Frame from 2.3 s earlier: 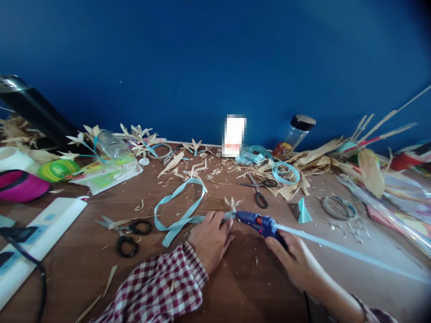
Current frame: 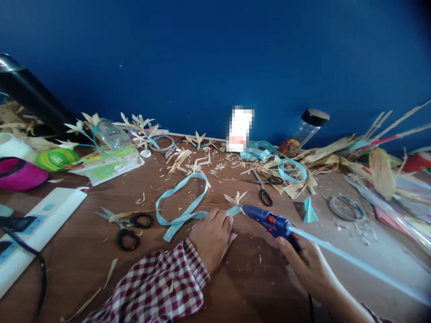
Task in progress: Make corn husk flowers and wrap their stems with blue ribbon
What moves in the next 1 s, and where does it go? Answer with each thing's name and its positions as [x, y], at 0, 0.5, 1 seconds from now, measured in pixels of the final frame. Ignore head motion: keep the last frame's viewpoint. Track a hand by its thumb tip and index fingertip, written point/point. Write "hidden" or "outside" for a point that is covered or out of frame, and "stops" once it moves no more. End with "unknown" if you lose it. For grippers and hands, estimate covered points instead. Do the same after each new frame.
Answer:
right hand: [278, 238]/[273, 241] [275, 237]/[270, 232] [281, 242]/[280, 253]

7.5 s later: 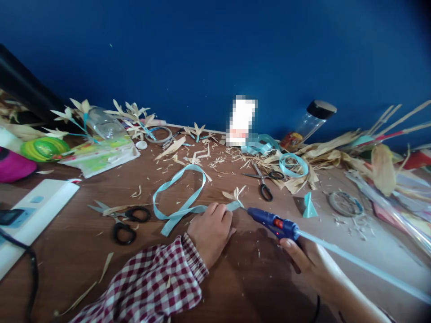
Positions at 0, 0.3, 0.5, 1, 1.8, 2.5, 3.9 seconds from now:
blue hot glue gun: hidden [316, 218] [337, 212] [352, 211] [354, 215] stops
long light blue ribbon strip: [176, 203] [175, 202] [177, 201] [178, 200] [176, 201] [182, 180] [186, 195]
left hand: [233, 227]/[231, 216] [231, 226]/[231, 216] [230, 223]/[231, 213] [231, 222]/[232, 212] [232, 227]/[232, 216] [230, 204]/[235, 205] [236, 208]/[234, 210]

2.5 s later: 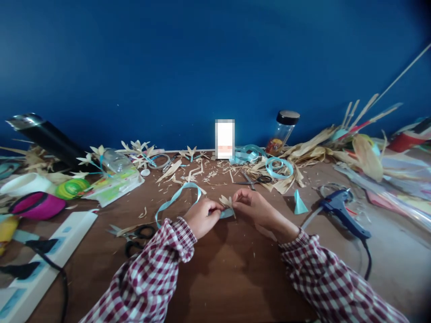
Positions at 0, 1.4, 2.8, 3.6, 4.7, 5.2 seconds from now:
long light blue ribbon strip: [176, 196] [181, 209] [182, 195] [179, 197] [181, 209] [181, 210]
right hand: [233, 204]/[235, 203] [229, 203]/[230, 205] [230, 203]/[235, 192] [228, 210]/[231, 197] [229, 205]/[236, 193] [228, 205]/[236, 194]

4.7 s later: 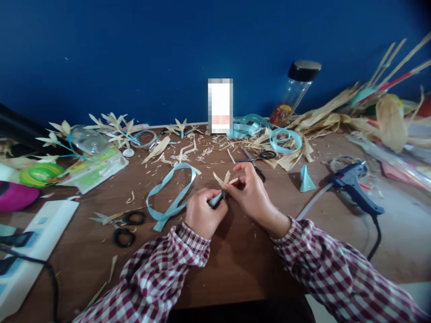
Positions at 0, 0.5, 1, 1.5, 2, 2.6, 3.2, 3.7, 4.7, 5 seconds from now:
left hand: [222, 199]/[225, 197] [221, 195]/[219, 197] [223, 190]/[217, 193] [221, 190]/[217, 192] [225, 193]/[220, 193] [221, 198]/[220, 199] [219, 200]/[221, 204] [225, 200]/[222, 201] stops
right hand: [226, 186]/[235, 172] [225, 186]/[234, 173] [225, 185]/[235, 173] [221, 185]/[227, 171] [225, 184]/[232, 167] [224, 189]/[229, 169] [227, 194]/[225, 174] [226, 189]/[229, 171] [225, 190]/[223, 196] [223, 190]/[224, 197]

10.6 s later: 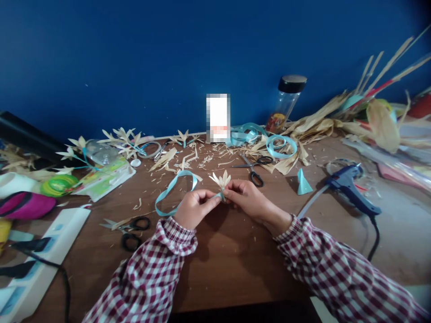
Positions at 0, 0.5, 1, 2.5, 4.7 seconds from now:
blue hot glue gun: [346, 182] [346, 182] [346, 182] [346, 182] [377, 170]
long light blue ribbon strip: [175, 193] [191, 198] [147, 192] [149, 200] [158, 199]
small corn husk flower: [222, 182] [232, 173] [228, 175] [223, 185] [232, 196]
left hand: [222, 198]/[220, 202] [190, 199]/[188, 204] [121, 189]/[118, 186] [219, 203]/[218, 204] [216, 205]/[219, 204]
right hand: [222, 190]/[226, 196] [230, 182]/[234, 189] [227, 183]/[233, 191] [224, 189]/[229, 196] [384, 188]/[389, 176]

